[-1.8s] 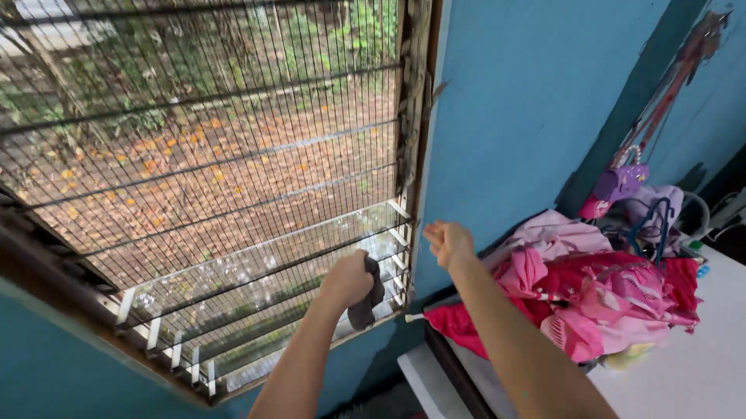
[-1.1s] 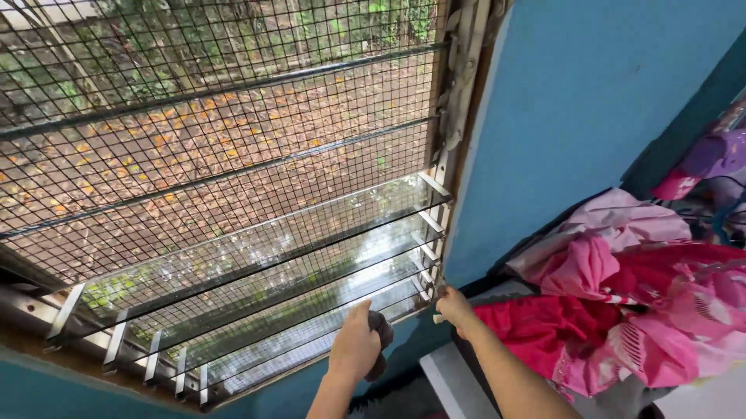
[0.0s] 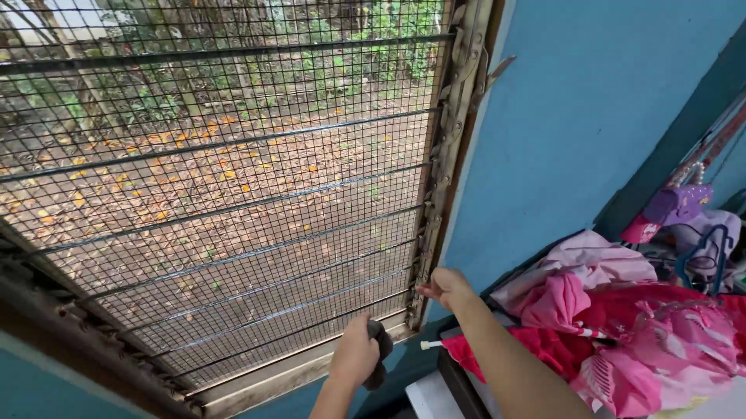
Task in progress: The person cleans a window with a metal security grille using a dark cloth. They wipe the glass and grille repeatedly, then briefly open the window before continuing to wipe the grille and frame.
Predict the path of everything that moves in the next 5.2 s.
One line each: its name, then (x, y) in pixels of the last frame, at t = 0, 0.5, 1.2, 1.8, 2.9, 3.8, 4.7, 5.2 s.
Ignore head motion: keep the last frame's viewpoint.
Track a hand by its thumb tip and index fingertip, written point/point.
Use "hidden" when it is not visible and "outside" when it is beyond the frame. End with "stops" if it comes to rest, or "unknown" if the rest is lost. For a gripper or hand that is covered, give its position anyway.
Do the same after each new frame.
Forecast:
dark gray cloth: (378, 354) (389, 371) outside outside outside outside (420, 331) (427, 81)
set of glass louver slats: (274, 300) (298, 310) stops
left hand: (372, 338)/(369, 312) (382, 353)/(371, 335) outside outside outside outside (369, 267)/(370, 258) (248, 85)/(239, 97)
right hand: (434, 285)/(430, 276) (404, 355)/(391, 331) outside outside outside outside (469, 303)/(434, 283) (492, 30)/outside

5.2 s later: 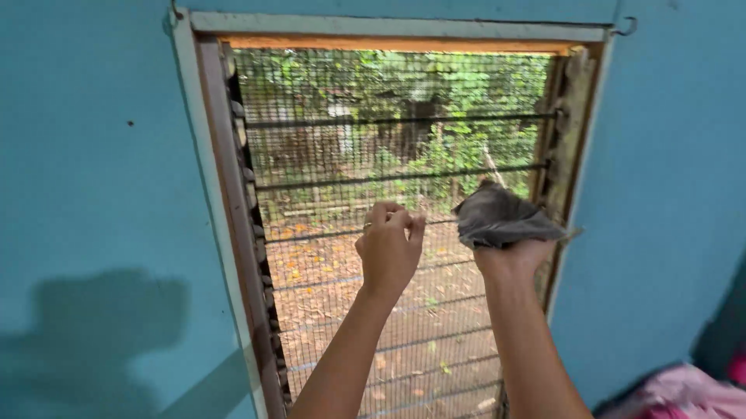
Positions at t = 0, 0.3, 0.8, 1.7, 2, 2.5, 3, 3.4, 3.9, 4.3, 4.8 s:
dark gray cloth: (506, 220) (459, 141) (400, 103) (270, 77) (330, 96) (523, 100) (537, 93) (374, 87) (277, 103) (384, 117) (546, 103)
left hand: (420, 220)/(410, 224) (387, 258)/(381, 259) (296, 142)/(281, 101) (303, 139)/(261, 76) (304, 137)/(264, 73) (293, 135)/(252, 70) (292, 137)/(259, 75) (293, 140)/(264, 77) (284, 135)/(250, 71) (282, 134)/(246, 73) (280, 140)/(245, 76)
right hand: (536, 199)/(507, 188) (478, 130)/(475, 108) (365, 104)/(407, 74) (251, 138)/(242, 74) (322, 143)/(309, 95) (500, 118)/(526, 73) (516, 99)/(551, 61) (335, 108)/(356, 55) (248, 164)/(240, 106) (361, 151)/(376, 104) (524, 117)/(563, 81)

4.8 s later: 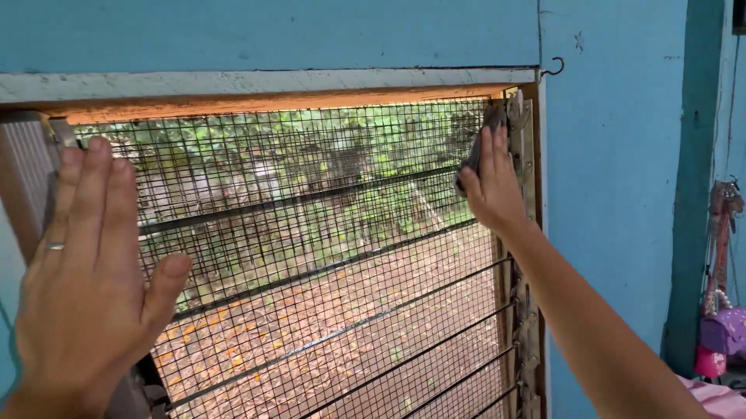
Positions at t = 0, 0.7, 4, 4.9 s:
dark gray cloth: (481, 149) (351, 137) (353, 168) (162, 271)
left hand: (183, 249)/(114, 166) (174, 254)/(117, 164) (130, 277)/(81, 176) outside
right hand: (466, 165)/(490, 128) (321, 164)/(344, 107) (305, 189)/(332, 141) (192, 265)/(181, 211)

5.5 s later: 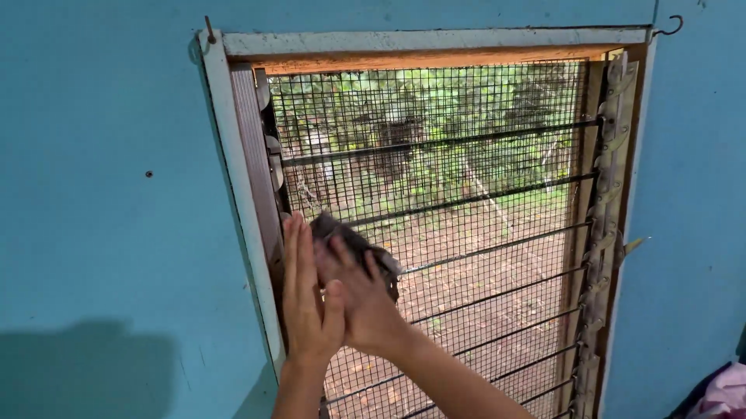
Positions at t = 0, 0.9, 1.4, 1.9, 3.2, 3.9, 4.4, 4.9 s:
dark gray cloth: (353, 254) (457, 231) (589, 208) (550, 215) (375, 261) (586, 191) (621, 258) (604, 276)
left hand: (333, 277)/(306, 222) (357, 273)/(314, 226) (354, 272)/(314, 225) (351, 278)/(311, 229) (343, 281)/(300, 230) (346, 279)/(306, 228) (350, 298)/(309, 255) (346, 302)/(301, 263)
right hand: (322, 304)/(321, 249) (431, 261)/(446, 221) (565, 215)/(592, 185) (529, 224)/(542, 197) (369, 300)/(353, 269) (584, 204)/(591, 187) (661, 246)/(639, 229) (627, 264)/(604, 260)

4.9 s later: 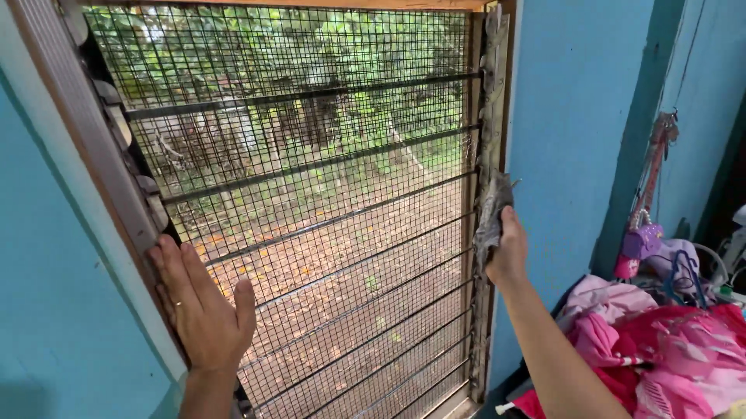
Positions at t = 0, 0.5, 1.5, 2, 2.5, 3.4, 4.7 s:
dark gray cloth: (493, 221) (466, 203) (262, 240) (304, 234) (472, 182) (261, 271) (343, 284)
left hand: (243, 278)/(185, 246) (247, 278)/(190, 245) (254, 279)/(200, 238) (252, 279)/(195, 239) (257, 280)/(201, 240) (257, 286)/(193, 243) (392, 305)/(360, 272)
right hand: (510, 208)/(493, 207) (460, 198)/(474, 178) (241, 287)/(236, 244) (297, 274)/(282, 243) (457, 197)/(468, 171) (240, 318)/(219, 283) (334, 320)/(330, 281)

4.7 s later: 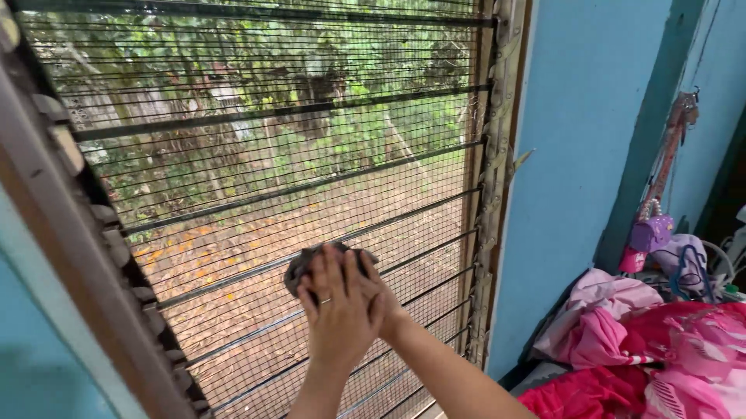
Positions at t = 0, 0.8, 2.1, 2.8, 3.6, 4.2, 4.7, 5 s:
dark gray cloth: (326, 268) (454, 201) (279, 265) (201, 289) (416, 178) (468, 182) (478, 232) (462, 232)
left hand: (381, 294)/(346, 255) (485, 245)/(475, 199) (325, 307)/(280, 253) (284, 311)/(200, 272) (451, 226)/(433, 171) (500, 225)/(481, 187) (477, 266)/(470, 231) (455, 273)/(457, 239)
right hand: (314, 308)/(311, 265) (467, 235)/(455, 212) (258, 324)/(245, 277) (218, 329)/(183, 294) (402, 222)/(406, 189) (440, 228)/(454, 200) (463, 257)/(469, 231) (447, 266)/(454, 232)

